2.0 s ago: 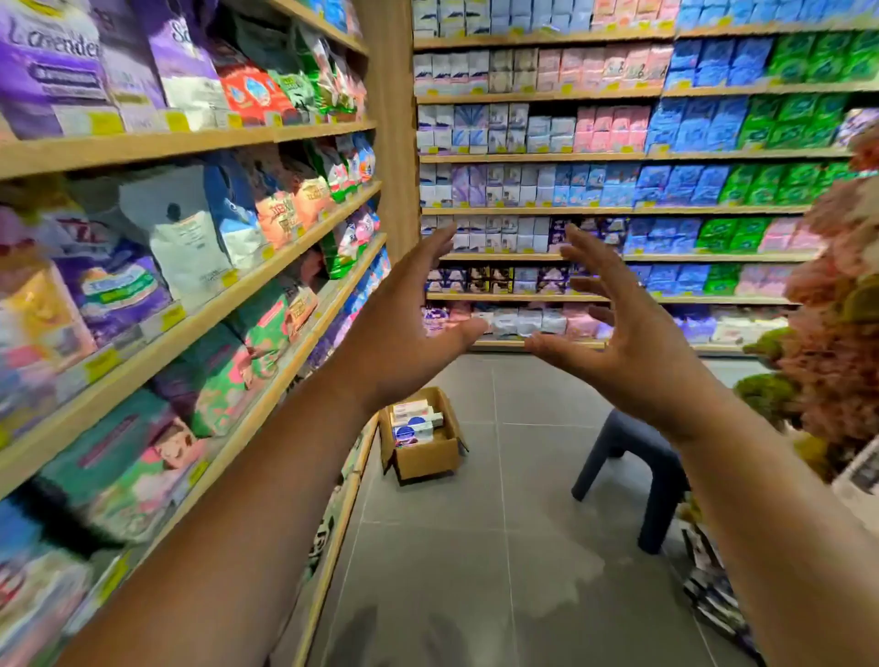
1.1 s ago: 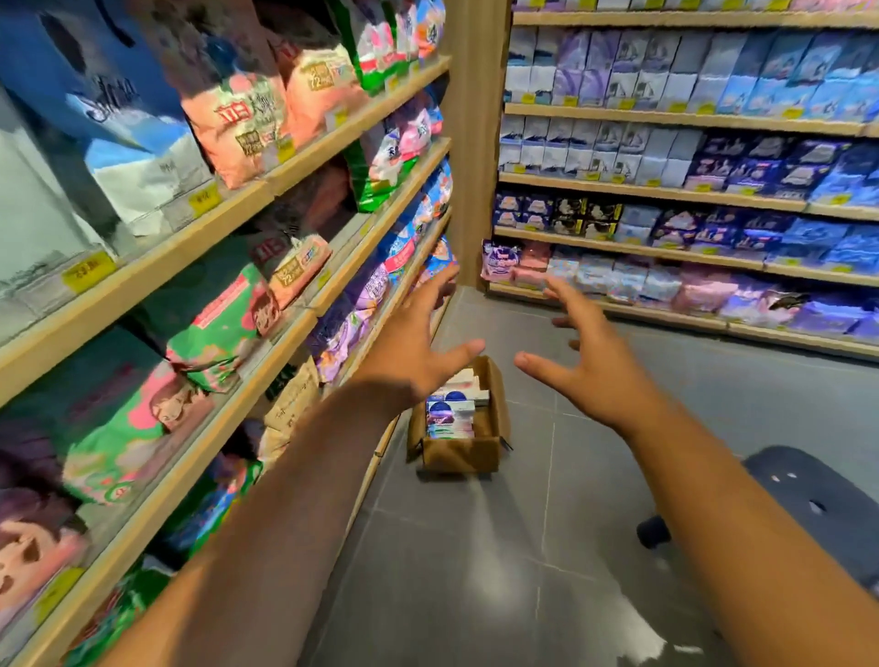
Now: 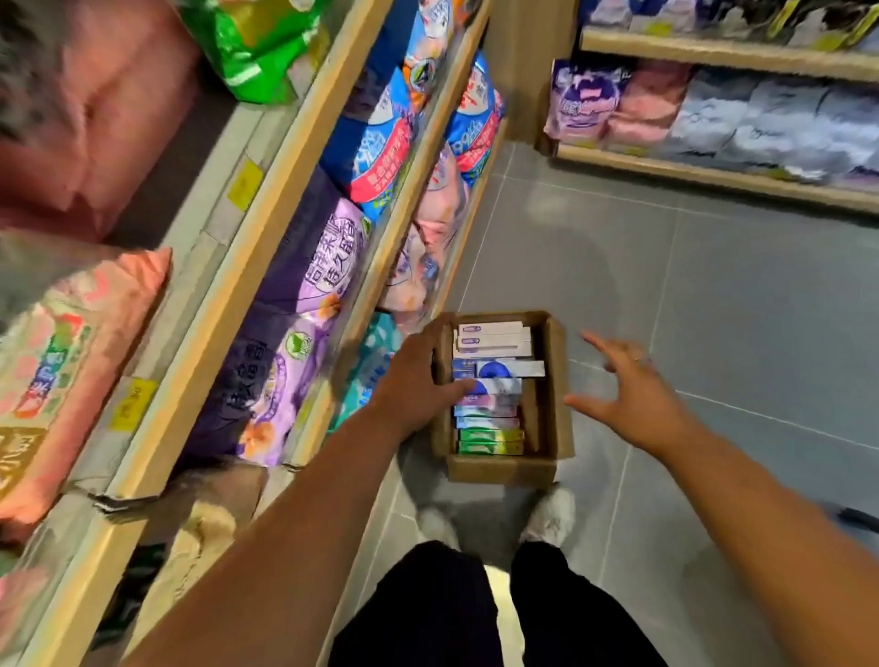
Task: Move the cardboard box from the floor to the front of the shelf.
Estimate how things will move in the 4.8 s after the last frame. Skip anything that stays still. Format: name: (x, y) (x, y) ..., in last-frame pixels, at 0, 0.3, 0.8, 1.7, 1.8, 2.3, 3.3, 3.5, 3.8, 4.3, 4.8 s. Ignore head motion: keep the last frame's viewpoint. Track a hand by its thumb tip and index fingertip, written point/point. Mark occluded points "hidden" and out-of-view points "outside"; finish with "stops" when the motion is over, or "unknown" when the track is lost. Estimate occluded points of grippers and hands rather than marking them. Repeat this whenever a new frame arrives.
open cardboard box: (503, 396) (503, 396) (503, 396) (520, 395) (532, 398) (639, 426) outside outside outside hidden hidden
blue and white toothpaste carton: (510, 369) (510, 369) (510, 369) (530, 373) (545, 374) (685, 400) outside hidden hidden hidden hidden
blue and white toothpaste carton: (490, 386) (490, 386) (490, 386) (504, 389) (515, 388) (623, 400) outside outside hidden hidden hidden
white toothpaste carton with pink flower: (490, 329) (490, 329) (490, 329) (512, 330) (529, 326) (695, 311) hidden hidden hidden hidden hidden
white toothpaste carton with pink flower: (490, 341) (490, 341) (490, 341) (510, 341) (526, 338) (680, 330) hidden hidden hidden hidden hidden
left hand: (474, 384)/(449, 315) (469, 371)/(455, 324) (454, 405)/(449, 367) (457, 385)/(473, 355) (465, 380)/(483, 350) (564, 364)/(600, 328) outside unknown
right hand: (565, 399)/(580, 329) (538, 378)/(550, 332) (533, 401)/(539, 369) (578, 404)/(572, 373) (593, 411)/(588, 377) (760, 508)/(779, 445) unknown

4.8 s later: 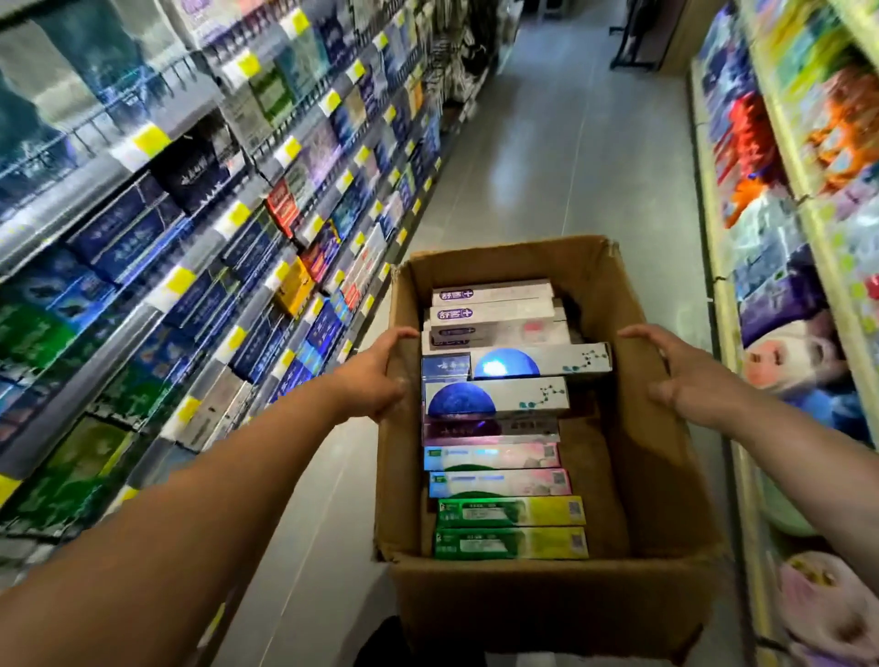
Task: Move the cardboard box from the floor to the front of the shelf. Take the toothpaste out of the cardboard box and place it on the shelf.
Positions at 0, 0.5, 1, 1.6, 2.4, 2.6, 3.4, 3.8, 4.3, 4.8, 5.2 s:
open cardboard box: (538, 433) (480, 244) (495, 140) (484, 82) (483, 177) (478, 195) (477, 219) stops
blue and white toothpaste carton: (540, 360) (495, 199) (501, 112) (492, 63) (490, 163) (483, 183) (481, 210) (480, 208) (480, 221) (477, 197) (468, 145)
blue and white toothpaste carton: (496, 397) (457, 212) (474, 118) (470, 62) (475, 162) (470, 182) (466, 209) (467, 208) (470, 224) (464, 204) (461, 167)
white toothpaste carton with pink flower: (492, 293) (463, 121) (478, 42) (476, 1) (481, 123) (475, 146) (470, 175) stops
white toothpaste carton with pink flower: (492, 314) (463, 147) (478, 63) (476, 21) (480, 136) (474, 157) (470, 186) stops
left hand: (397, 390)/(419, 335) (389, 207)/(412, 175) (422, 127)/(434, 103) (441, 61)/(451, 51) (447, 170)/(456, 155) (441, 187)/(452, 171) (443, 214)/(449, 199) (451, 206)/(450, 197) (452, 227)/(456, 222) (455, 206)/(457, 196) (448, 168)/(448, 160)
right hand: (646, 396)/(615, 334) (562, 223)/(548, 184) (550, 126)/(541, 101) (525, 78)/(523, 59) (517, 176)/(512, 163) (509, 197)/(505, 185) (503, 223)/(502, 211) (498, 206)/(502, 201) (492, 223)/(490, 217) (484, 198)/(489, 193) (479, 137)/(484, 143)

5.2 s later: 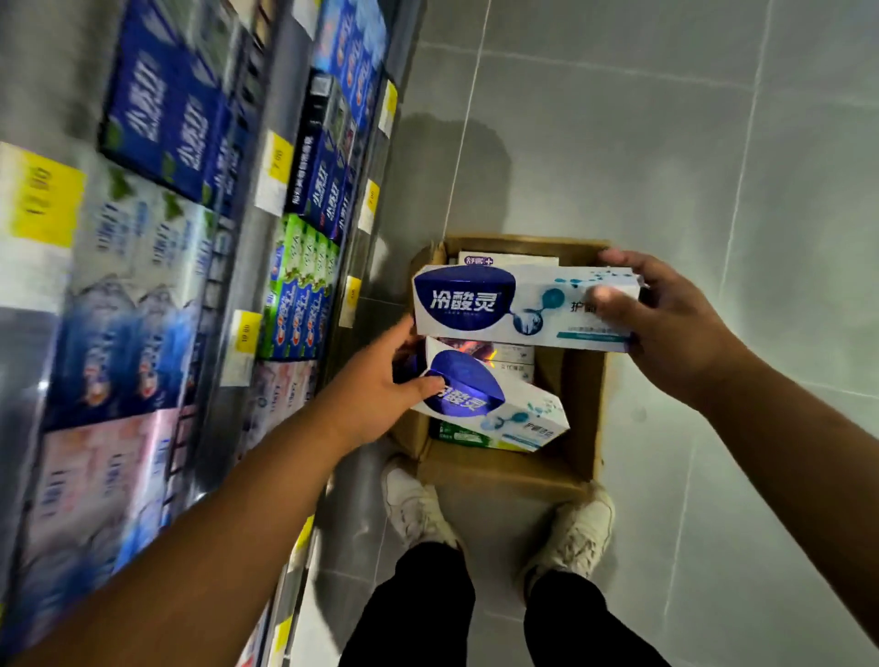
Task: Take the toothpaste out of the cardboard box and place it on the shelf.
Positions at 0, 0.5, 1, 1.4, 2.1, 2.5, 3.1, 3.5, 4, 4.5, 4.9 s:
blue and white toothpaste carton: (526, 307) outside hidden hidden hidden hidden hidden hidden hidden hidden hidden
blue and white toothpaste carton: (492, 396) (601, 577) hidden hidden hidden hidden hidden hidden hidden hidden hidden

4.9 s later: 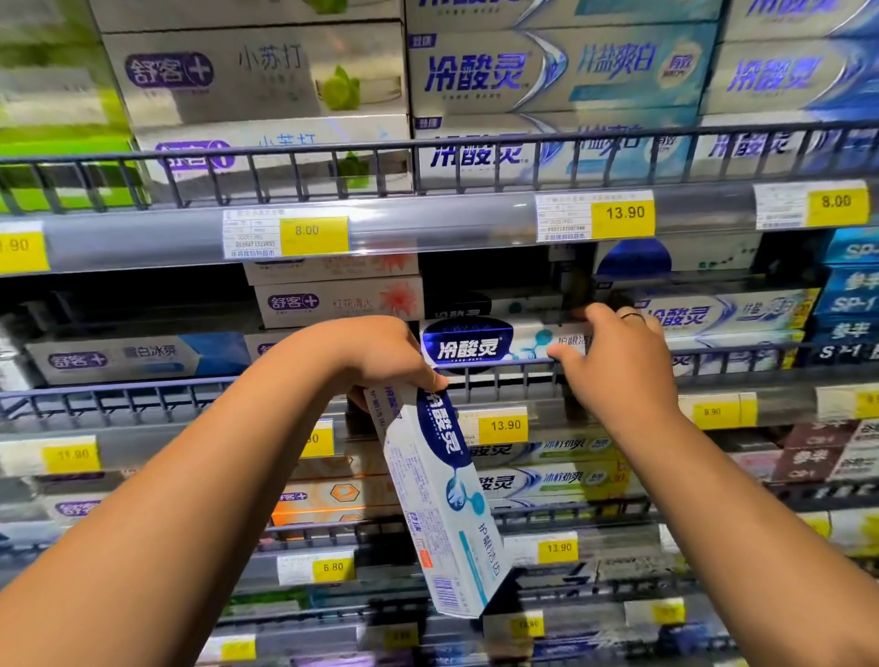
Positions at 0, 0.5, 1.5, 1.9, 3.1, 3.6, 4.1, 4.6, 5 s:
blue and white toothpaste carton: (448, 498) (435, 477) (514, 298) (513, 308) (524, 299) stops
left hand: (449, 381)/(426, 388) (424, 380)/(413, 341) (435, 292)/(412, 273) (432, 299)/(417, 291) (793, 569)/(815, 533) outside outside outside outside
right hand: (555, 340)/(587, 317) (559, 357)/(582, 325) (584, 296)/(624, 246) (575, 311)/(597, 294) (841, 559)/outside outside outside outside outside

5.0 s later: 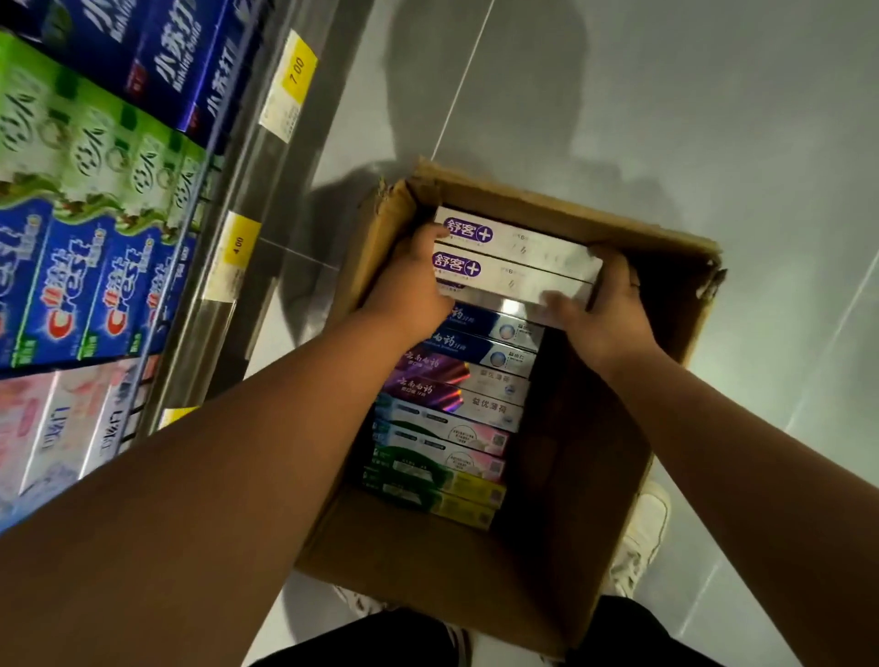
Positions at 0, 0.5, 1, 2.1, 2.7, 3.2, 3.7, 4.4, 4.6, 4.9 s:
white toothpaste carton with pink flower: (518, 243) (488, 251) (493, 284) hidden hidden hidden hidden hidden hidden hidden
white toothpaste carton with pink flower: (508, 278) (502, 338) (495, 389) hidden hidden hidden hidden hidden hidden hidden
left hand: (453, 302)/(446, 236) (458, 350)/(454, 325) (439, 377)/(409, 300) unknown
right hand: (558, 291)/(595, 249) (529, 288)/(564, 256) (571, 281)/(595, 269) unknown

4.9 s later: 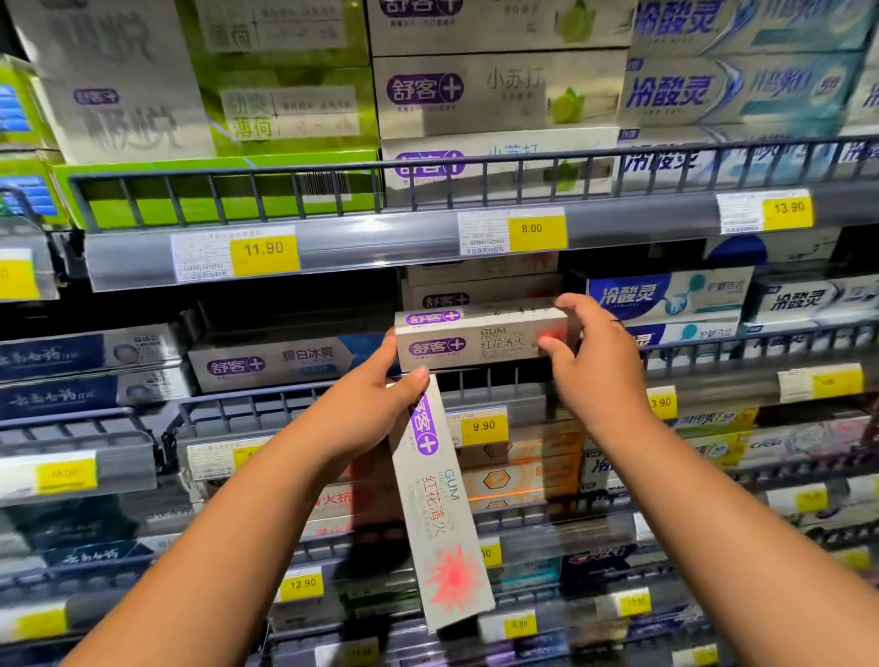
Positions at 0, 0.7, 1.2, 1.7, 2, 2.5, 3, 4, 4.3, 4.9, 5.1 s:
white toothpaste carton with pink flower: (481, 337) (475, 364) (492, 372) (492, 372) (492, 372) (492, 372) (492, 372) hidden hidden hidden hidden
white toothpaste carton with pink flower: (438, 502) (472, 508) (471, 415) (480, 330) (495, 314) (484, 322) (484, 323) hidden hidden hidden hidden
left hand: (428, 367)/(422, 320) (435, 373)/(431, 380) (364, 332)/(394, 337) (384, 310)/(382, 312) (416, 322)/(404, 303) (408, 339)/(414, 316) (415, 336)/(405, 305) outside outside outside outside
right hand: (545, 336)/(555, 299) (557, 361)/(544, 335) (551, 349)/(544, 360) (551, 339)/(568, 303) (554, 322)/(573, 302) (557, 333)/(563, 310) (557, 335)/(589, 290) outside outside outside outside

